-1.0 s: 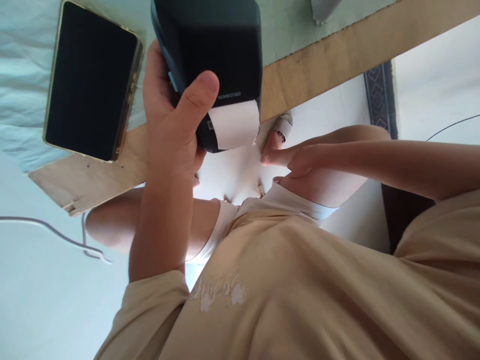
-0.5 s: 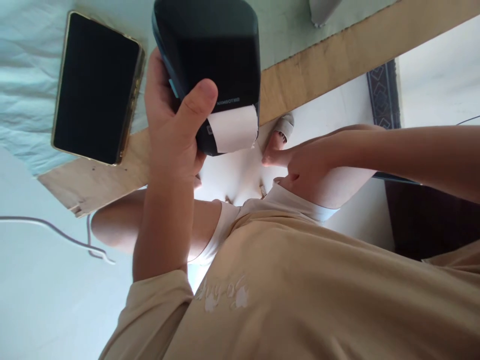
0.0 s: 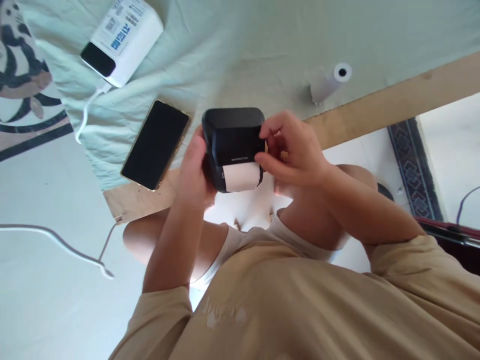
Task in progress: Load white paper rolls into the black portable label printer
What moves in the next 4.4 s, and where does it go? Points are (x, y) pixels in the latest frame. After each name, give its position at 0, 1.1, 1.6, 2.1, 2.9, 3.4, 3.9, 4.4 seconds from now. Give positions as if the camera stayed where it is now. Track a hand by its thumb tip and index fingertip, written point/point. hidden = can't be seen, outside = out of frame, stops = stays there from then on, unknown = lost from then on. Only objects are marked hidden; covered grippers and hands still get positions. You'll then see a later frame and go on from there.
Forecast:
black portable label printer: (233, 146) (234, 139) (235, 134) (235, 118) (231, 124) (235, 121) stops
thin white paper roll with wide core: hidden (242, 172) (240, 166) (238, 145) (316, 92) (293, 113) (292, 101) (293, 97)
thick white paper roll with narrow core: (331, 83) (331, 83) (331, 83) (331, 83) (331, 83) (331, 83) (331, 83) (335, 72)
right hand: (258, 150)/(256, 139) (245, 151)/(245, 104) (248, 142)/(254, 94) (246, 121)/(247, 127) (307, 84)/(293, 84) (268, 127)/(284, 107) (286, 112)/(300, 69) (320, 102)/(325, 55)

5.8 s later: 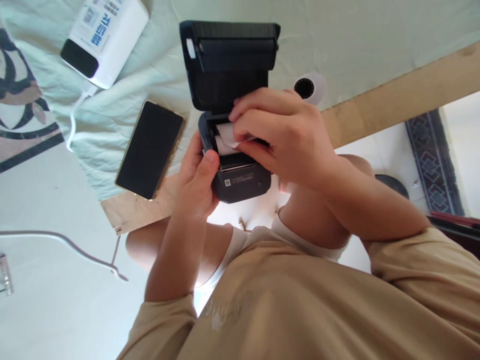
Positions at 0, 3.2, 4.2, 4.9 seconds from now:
black portable label printer: (231, 125) (237, 152) (237, 138) (245, 124)
thick white paper roll with narrow core: (231, 137) (245, 193) (239, 164) (247, 151)
left hand: (216, 148)/(230, 132) (192, 149)/(207, 118) (211, 144)/(215, 116) (230, 159)/(220, 117)
right hand: (235, 130)/(232, 144) (255, 163)/(242, 101) (240, 168)/(229, 115) (252, 159)/(239, 141)

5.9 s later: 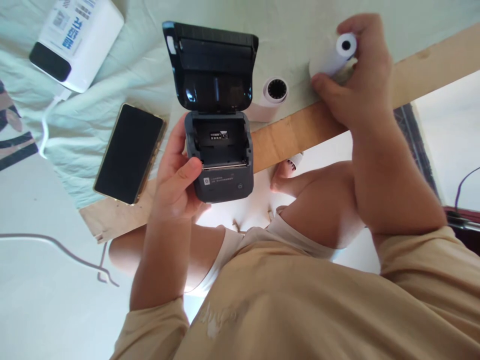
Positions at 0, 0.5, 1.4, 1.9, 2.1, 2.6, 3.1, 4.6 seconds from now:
black portable label printer: (217, 125) (220, 125) (218, 126) (219, 128) (218, 128) (220, 127) (218, 124) (223, 153)
thin white paper roll with wide core: (271, 97) (261, 106) (277, 100) (274, 98) (283, 97) (226, 131) (220, 159) (232, 193)
thick white paper roll with narrow core: (334, 57) (334, 67) stops
left hand: (200, 161)/(195, 117) (199, 162)/(194, 116) (200, 162)/(193, 116) (200, 163)/(194, 116) (202, 164)/(194, 117) (206, 157)/(195, 117) (196, 160)/(196, 118) (229, 182)/(194, 120)
right hand: (319, 86)/(336, 34) (261, 125)/(236, 87) (273, 98)/(275, 72) (277, 100)/(271, 67) (279, 100)/(276, 59) (228, 142)/(206, 132) (221, 175)/(223, 177) (247, 181)/(217, 116)

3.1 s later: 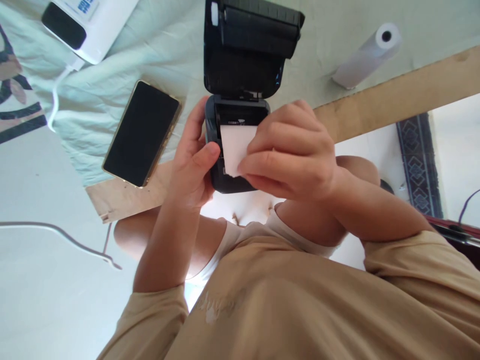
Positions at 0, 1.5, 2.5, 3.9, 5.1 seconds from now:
black portable label printer: (240, 108) (243, 140) (244, 145) (231, 133) (243, 105)
thin white paper roll with wide core: (240, 146) (247, 181) (247, 187) (234, 171) (242, 137)
left hand: (216, 144)/(215, 101) (246, 171)/(214, 102) (240, 159)/(222, 107) (188, 109)/(214, 117) (217, 123)/(228, 120)
right hand: (239, 163)/(238, 166) (268, 171)/(240, 100) (253, 180)/(237, 109) (245, 176)/(224, 96) (253, 143)/(236, 124)

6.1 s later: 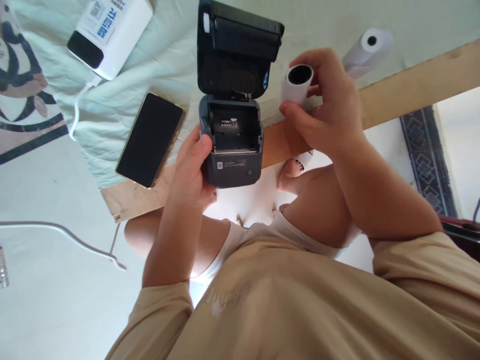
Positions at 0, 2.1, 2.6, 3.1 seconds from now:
thick white paper roll with narrow core: (365, 52) (358, 43) (366, 48) (254, 123)
right hand: (286, 109)/(286, 73) (358, 48)/(363, 20) (372, 32)/outside (253, 136)/(225, 93)

